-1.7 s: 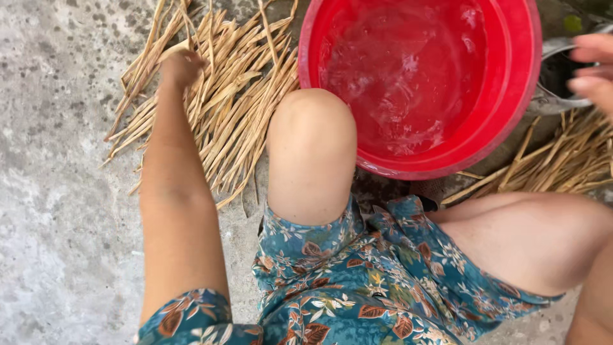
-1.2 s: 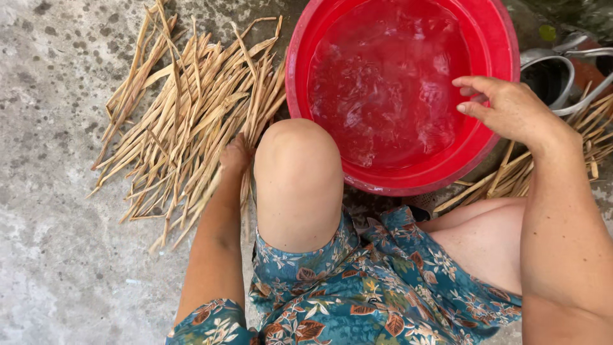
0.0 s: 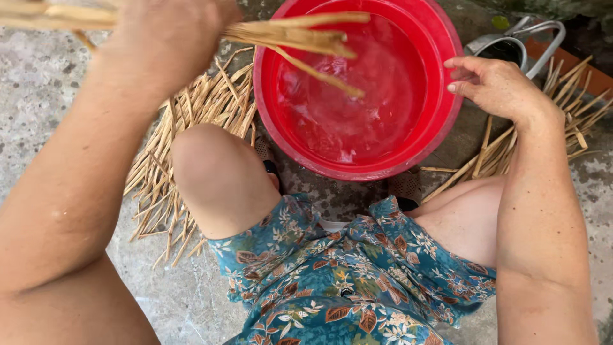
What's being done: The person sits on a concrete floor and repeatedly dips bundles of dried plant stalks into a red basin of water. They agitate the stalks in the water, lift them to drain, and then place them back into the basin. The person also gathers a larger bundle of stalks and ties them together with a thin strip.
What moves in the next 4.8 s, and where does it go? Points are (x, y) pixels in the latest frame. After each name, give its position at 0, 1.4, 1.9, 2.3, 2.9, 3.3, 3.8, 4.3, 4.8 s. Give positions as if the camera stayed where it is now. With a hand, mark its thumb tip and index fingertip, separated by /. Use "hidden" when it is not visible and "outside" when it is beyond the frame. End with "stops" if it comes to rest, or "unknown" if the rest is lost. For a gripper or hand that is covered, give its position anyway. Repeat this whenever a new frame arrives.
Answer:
bundle of dried plant stalks: (225, 31) (356, 38) (356, 38) (356, 38) (352, 59) (311, 65) (302, 68) (338, 52) (330, 74)
left hand: (212, 25)/(221, 23) (262, 7)/(256, 3) (297, 40)/(296, 33) (290, 22)/(283, 18) (335, 122)/(332, 123) (342, 108)/(336, 113) (334, 105)/(318, 109) (363, 91)/(356, 99) (352, 127)/(341, 132)
right hand: (453, 89)/(449, 62) (447, 95)/(445, 71) (436, 100)/(433, 77) (438, 103)/(437, 82) (402, 76)/(416, 58) (327, 109)/(324, 106) (338, 101)/(347, 94) (367, 91)/(349, 103) (338, 119)/(339, 131)

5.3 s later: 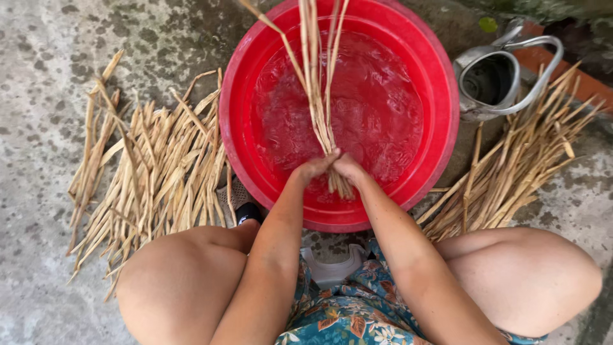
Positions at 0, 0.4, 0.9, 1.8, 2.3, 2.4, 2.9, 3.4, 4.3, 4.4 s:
bundle of dried plant stalks: (318, 107) (376, 114) (331, 122) (389, 144) (391, 174) (421, 140) (359, 176) (379, 140) (395, 124) (397, 122)
left hand: (343, 148)/(327, 158) (321, 134)/(309, 133) (325, 109)/(329, 116) (375, 87)/(385, 101) (190, 3)/(215, 5) outside (311, 30)/(323, 35) outside (391, 64)/(391, 75) (389, 49)/(392, 53)
right hand: (321, 155)/(319, 158) (358, 137)/(364, 143) (340, 176)/(353, 165) (372, 154)/(367, 147) (421, 172)/(416, 180) (437, 148)/(425, 159) (343, 174)/(344, 178) (425, 150)/(411, 159) (374, 112)/(362, 137) (377, 109)/(360, 124)

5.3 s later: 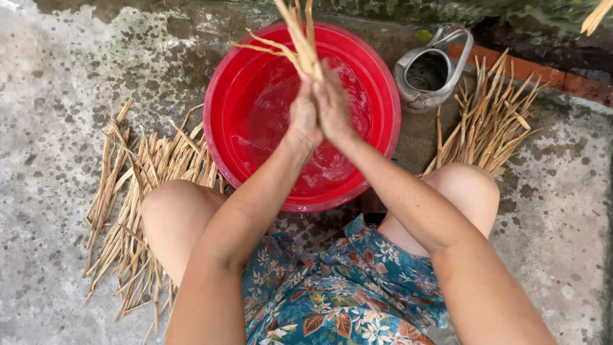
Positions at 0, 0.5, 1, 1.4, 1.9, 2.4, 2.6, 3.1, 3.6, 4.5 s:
bundle of dried plant stalks: (309, 65) (316, 65) (327, 78) (309, 74) (308, 83) (354, 96) (310, 76) (326, 80) (350, 98) (298, 97)
left hand: (302, 77)/(328, 74) (311, 74)/(329, 71) (312, 86)/(338, 93) (298, 68)/(327, 69) (303, 77)/(325, 85) (342, 98)/(353, 102) (294, 62)/(327, 62) (313, 69)/(341, 74) (354, 106)/(352, 119) (307, 78)/(322, 93)
right hand: (314, 80)/(308, 70) (324, 73)/(327, 52) (318, 78)/(314, 72) (314, 79)/(309, 60) (313, 74)/(305, 74) (359, 34)/(348, 45) (314, 72)/(310, 56) (321, 71)/(321, 45) (356, 34)/(342, 33) (460, 7)/(428, 12)

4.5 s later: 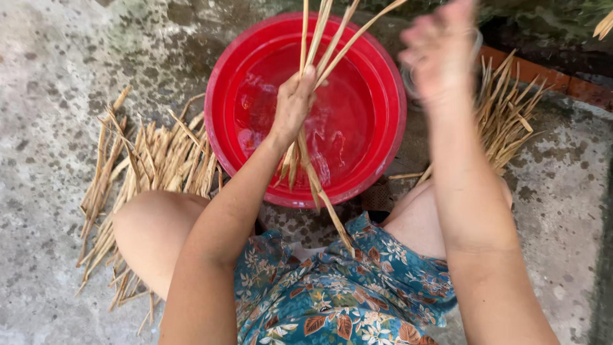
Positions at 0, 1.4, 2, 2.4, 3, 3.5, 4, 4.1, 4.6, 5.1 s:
bundle of dried plant stalks: (302, 91) (355, 92) (346, 82) (359, 88) (347, 88) (390, 100) (262, 77) (258, 75) (331, 95) (284, 73)
left hand: (312, 72)/(325, 88) (354, 114)/(352, 119) (340, 96)/(351, 128) (349, 111)/(356, 131) (353, 109)/(356, 124) (331, 151)/(333, 158) (249, 107)/(254, 121) (260, 101)/(268, 112) (332, 125)/(341, 128) (288, 97)/(294, 110)
right hand: (472, 5)/(438, 9) (384, 38)/(383, 35) (357, 49)/(352, 48) (363, 49)/(355, 47) (350, 62)/(343, 57) (501, 13)/(480, 17) (530, 10)/(519, 13) (490, 14)/(486, 17) (389, 43)/(386, 36) (480, 22)/(471, 21)

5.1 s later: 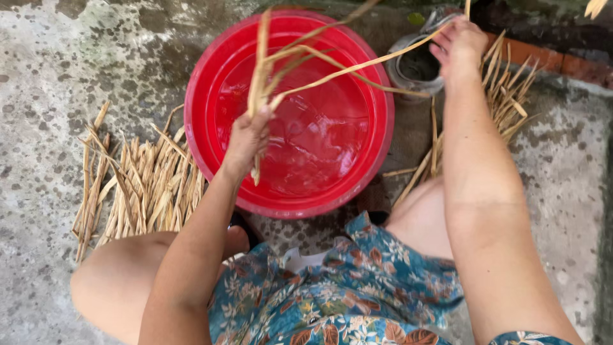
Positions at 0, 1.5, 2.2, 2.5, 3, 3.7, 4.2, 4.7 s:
bundle of dried plant stalks: (262, 81) (342, 122) (281, 115) (265, 99) (286, 117) (290, 130) (286, 127) (283, 127)
left hand: (267, 108)/(275, 119) (337, 177)/(332, 188) (287, 159)/(288, 158) (276, 141)/(272, 139) (310, 162)/(310, 161) (305, 161)/(303, 161) (295, 148)/(296, 149) (300, 153)/(300, 148)
right hand: (461, 12)/(452, 12) (333, 93)/(326, 97) (281, 112)/(288, 110) (333, 111)/(355, 107) (292, 140)/(293, 137) (294, 163)/(294, 162) (295, 149)/(290, 147) (290, 139)/(297, 139)

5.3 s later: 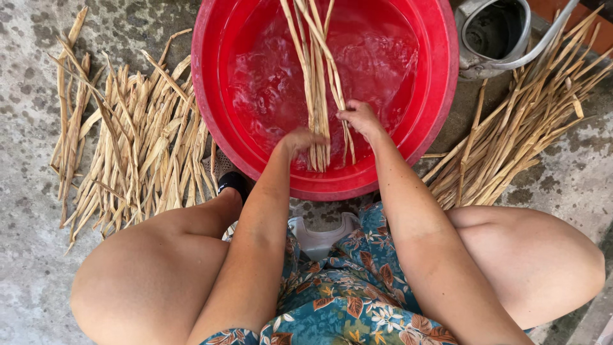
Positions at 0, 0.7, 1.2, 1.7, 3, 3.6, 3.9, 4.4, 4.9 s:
bundle of dried plant stalks: (318, 84) (316, 71) (334, 54) (330, 58) (288, 93) (286, 95) (288, 96) (286, 99) (295, 62)
left hand: (331, 141)/(318, 130) (347, 150)/(346, 146) (315, 108)/(308, 113) (338, 111)/(321, 117) (322, 97)/(320, 98) (316, 102)/(315, 100) (320, 103)/(316, 98) (313, 120)/(315, 126) outside/(251, 10)
right hand: (329, 109)/(335, 102) (307, 118)/(305, 118) (326, 125)/(326, 117) (325, 125)/(323, 125) (318, 123)/(316, 114) (325, 105)/(323, 107) (333, 127)/(336, 129) (307, 149)/(315, 157) (355, 97)/(354, 108)

